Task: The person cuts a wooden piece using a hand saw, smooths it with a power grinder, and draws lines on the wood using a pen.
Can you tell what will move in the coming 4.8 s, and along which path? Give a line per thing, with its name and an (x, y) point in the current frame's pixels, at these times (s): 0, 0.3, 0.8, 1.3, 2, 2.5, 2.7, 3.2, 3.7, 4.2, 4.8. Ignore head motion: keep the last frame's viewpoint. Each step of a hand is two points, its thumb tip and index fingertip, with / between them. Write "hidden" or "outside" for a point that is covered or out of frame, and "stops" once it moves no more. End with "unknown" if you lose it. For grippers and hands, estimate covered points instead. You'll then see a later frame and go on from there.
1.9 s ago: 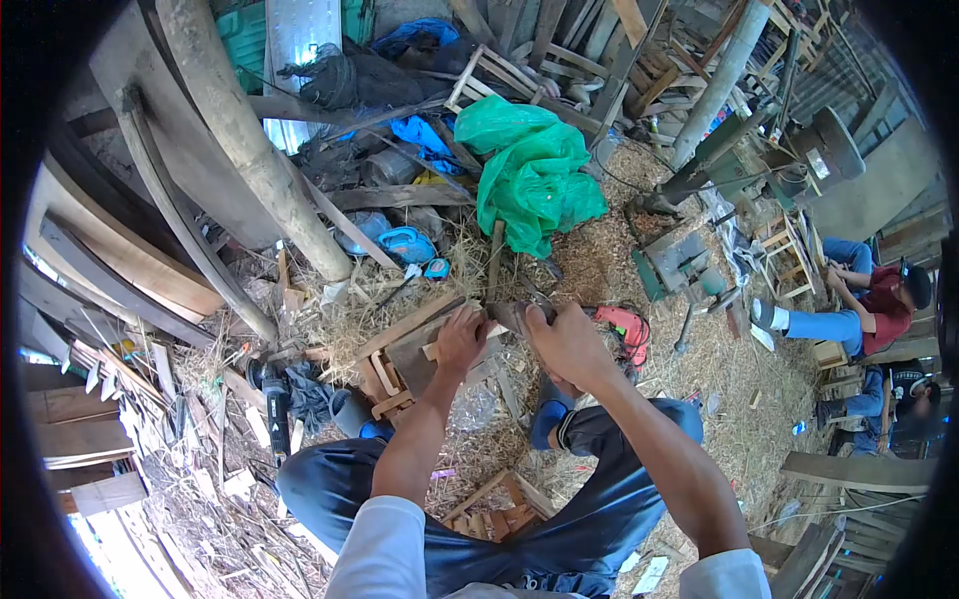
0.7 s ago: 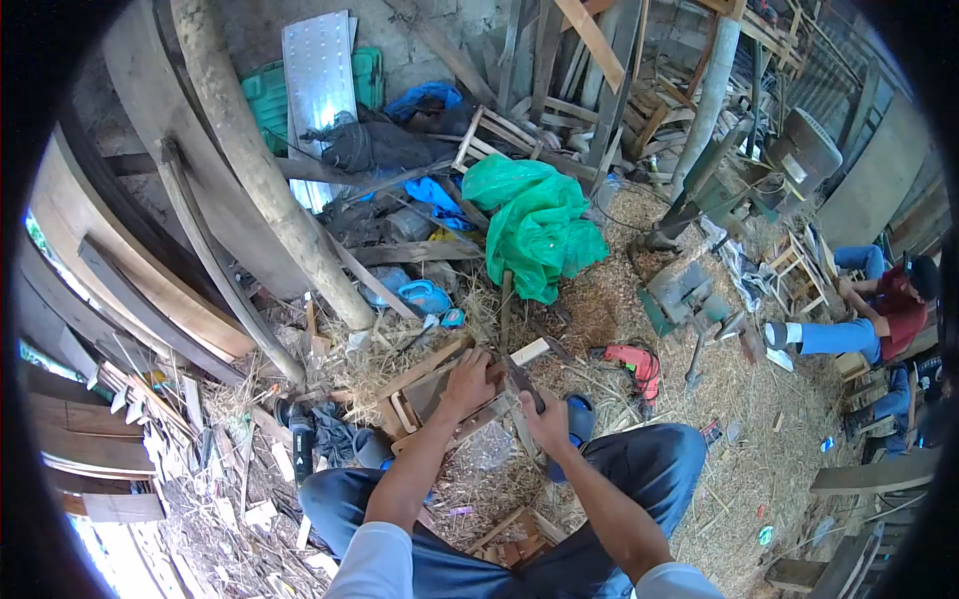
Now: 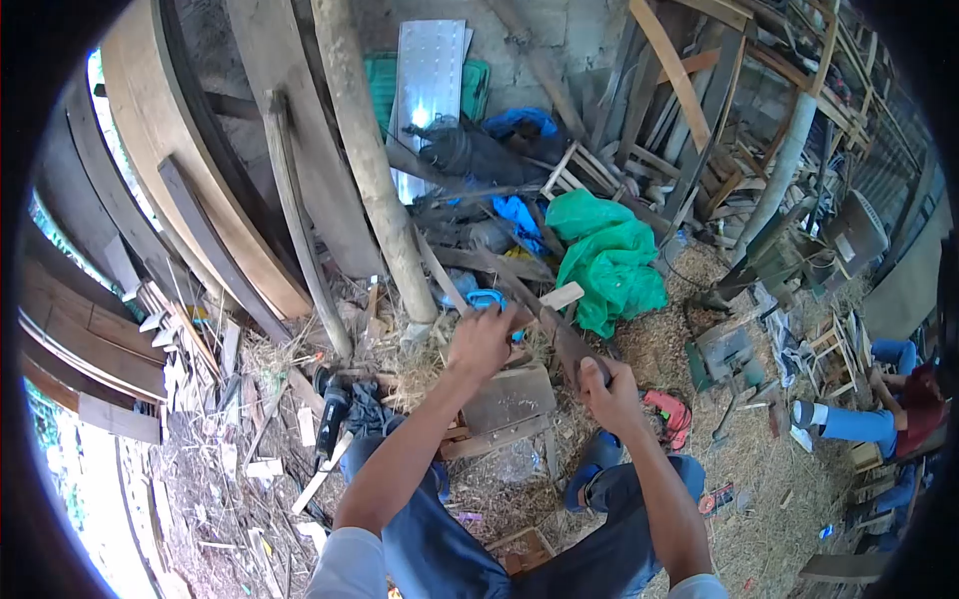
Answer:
hand saw with dark handle: (557, 329) (581, 270) (637, 285) (612, 275) (590, 277) (606, 280) (597, 282) (595, 323) (613, 348) (597, 370) (569, 403)
pale wooden strip: (527, 313) (526, 311) (562, 332) (538, 339) (513, 344) (547, 331) (539, 326) (540, 325) (565, 385) stops
left hand: (501, 341)/(508, 320) (525, 332)/(513, 304) (564, 351)/(557, 321) (556, 351)/(545, 326) (533, 358)/(518, 334) (535, 348)/(534, 335) (536, 325)/(533, 307) (507, 284)/(499, 276) (547, 395)/(550, 372) (543, 404)/(545, 383) (550, 381)/(547, 372)
right hand: (581, 364)/(582, 390) (637, 343)/(622, 363) (653, 306)/(641, 326) (616, 310)/(615, 321) (591, 310)/(590, 319) (611, 314)/(603, 324) (586, 333)/(591, 331) (582, 359)/(598, 352) (613, 376)/(625, 369) (608, 396)/(600, 415) (574, 434)/(564, 450)

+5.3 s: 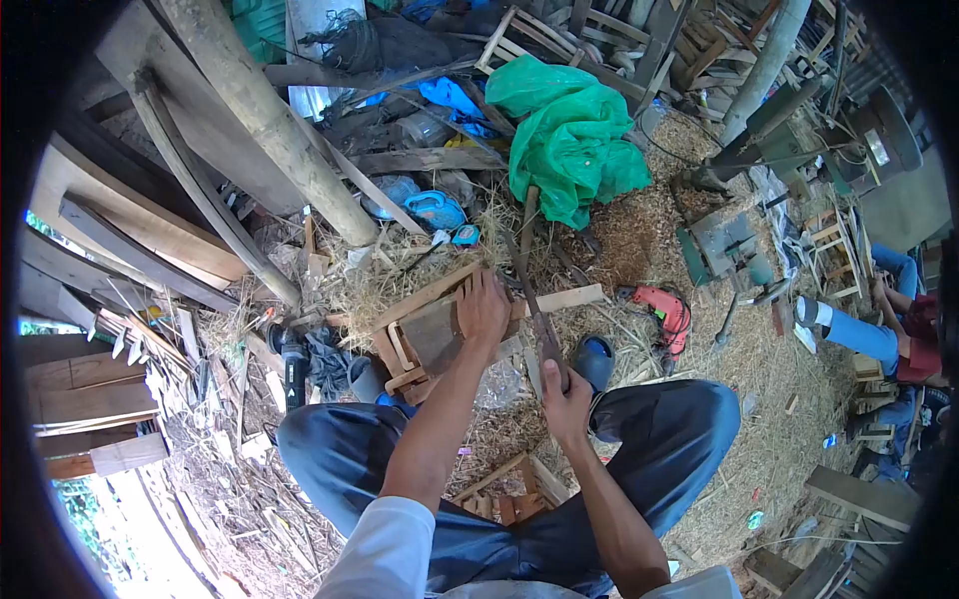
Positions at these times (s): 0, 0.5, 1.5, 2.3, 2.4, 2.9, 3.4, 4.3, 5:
hand saw with dark handle: (541, 320) (541, 332) (520, 296) (514, 278) (518, 282) (518, 307) (521, 307) (531, 316) (523, 308)
right hand: (550, 361)/(548, 384) (559, 374)/(563, 397) (534, 335)/(534, 356) (526, 308)/(532, 332) (534, 317)/(539, 338) (521, 329)/(533, 350) (540, 332)/(554, 363) (538, 333)/(557, 369) (532, 334)/(546, 362)

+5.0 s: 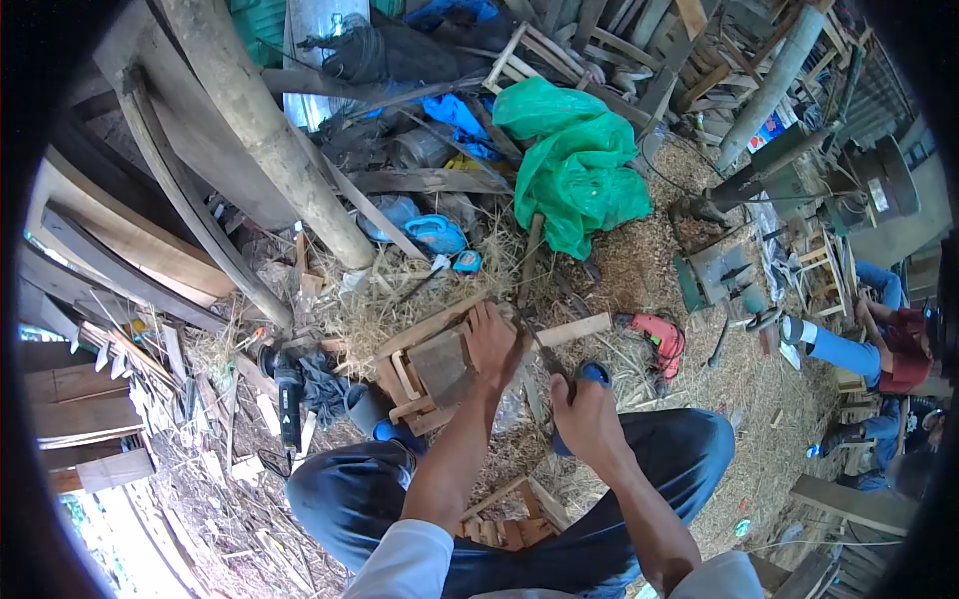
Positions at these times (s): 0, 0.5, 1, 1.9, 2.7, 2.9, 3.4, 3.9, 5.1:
hand saw with dark handle: (545, 355) (544, 350) (586, 346) (555, 359) (545, 345) (547, 355) (533, 325) (565, 215) (633, 190)
pale wooden strip: (542, 338) (536, 338) (536, 339) (545, 337) (544, 334) (548, 338) (530, 323) (484, 253) (534, 306)
left hand: (503, 318)/(491, 307) (502, 318)/(490, 304) (503, 316)/(488, 302) (514, 322)/(494, 310) (503, 317)/(493, 310) (517, 331)/(510, 321) (506, 344)/(495, 313) (474, 312)/(458, 293) (507, 326)/(473, 319)
right hand: (556, 382)/(566, 406) (556, 376)/(575, 401) (606, 399)/(612, 415) (569, 387)/(581, 407) (547, 372)/(552, 385) (552, 379)/(555, 389) (564, 370)/(566, 380) (625, 327)/(621, 340) (632, 300)/(650, 273)

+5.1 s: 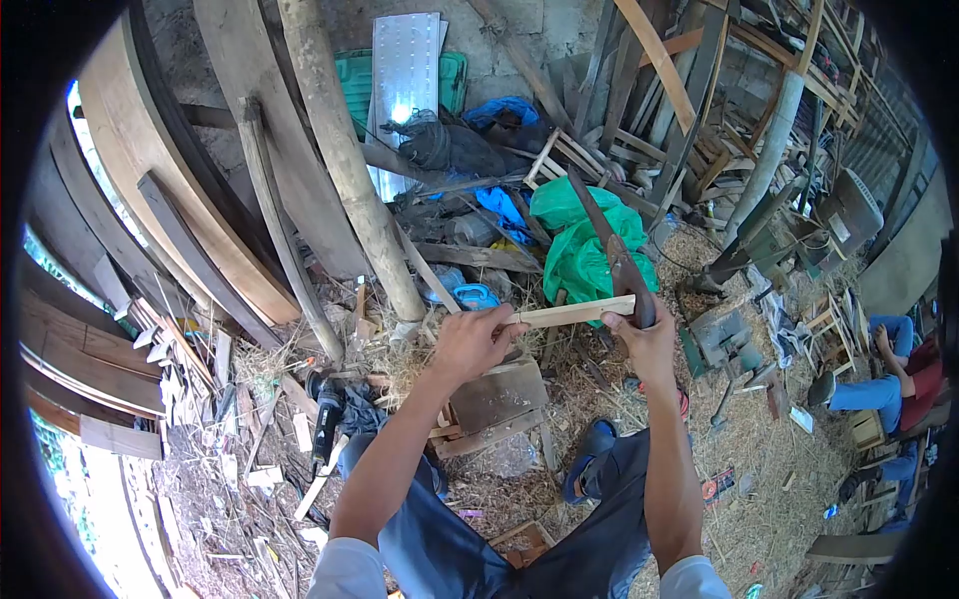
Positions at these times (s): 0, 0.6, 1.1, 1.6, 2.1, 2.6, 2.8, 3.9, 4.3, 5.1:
hand saw with dark handle: (614, 252) (623, 258) (588, 262) (615, 303) (528, 330) (492, 373) stops
pale wooden strip: (542, 317) (540, 321) (521, 328) (503, 325) (442, 373) (328, 420) (298, 436) (291, 403) (290, 394) (467, 352)
short pale wooden offcut: hidden hidden (563, 309) (596, 344) hidden hidden hidden hidden hidden hidden
black angle grinder: (327, 413) (327, 413) (327, 413) (327, 413) (327, 413) hidden hidden (319, 424) (310, 395) (515, 307)
left hand: (525, 328)/(503, 325) (524, 332)/(507, 321) (533, 333)/(521, 318) (501, 308)/(512, 317) (457, 338)/(461, 333) (318, 392)/(322, 388) (292, 410)/(297, 410) (324, 441)/(312, 441) (311, 428)/(297, 408) (503, 393)/(477, 331)
right hand: (606, 315)/(621, 301) (600, 318)/(621, 302) (581, 318)/(605, 313) (603, 323)/(623, 323) (538, 369)/(546, 355) (518, 430)/(521, 405) (496, 425)/(515, 402) (313, 415)/(328, 427) (301, 385)/(306, 390) (510, 266)/(514, 266)

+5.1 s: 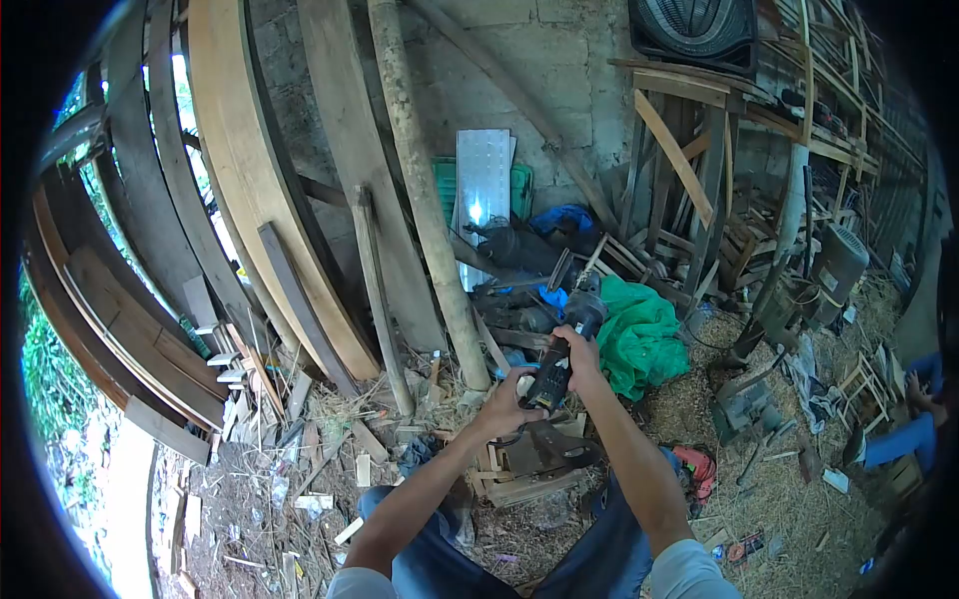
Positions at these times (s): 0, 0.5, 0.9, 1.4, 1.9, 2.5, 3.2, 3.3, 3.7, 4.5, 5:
pale wooden strip: (524, 385) (454, 365) (439, 358) (453, 359) stops
black angle grinder: (559, 359) (557, 369) (531, 389) (518, 403) stops
left hand: (546, 415)/(532, 372) (461, 371)/(458, 358) (446, 367)/(438, 347) (457, 369)/(453, 350) stops
right hand: (556, 329)/(560, 331) (549, 350)/(557, 350) (525, 386)/(533, 381) (514, 408)/(521, 402) stops

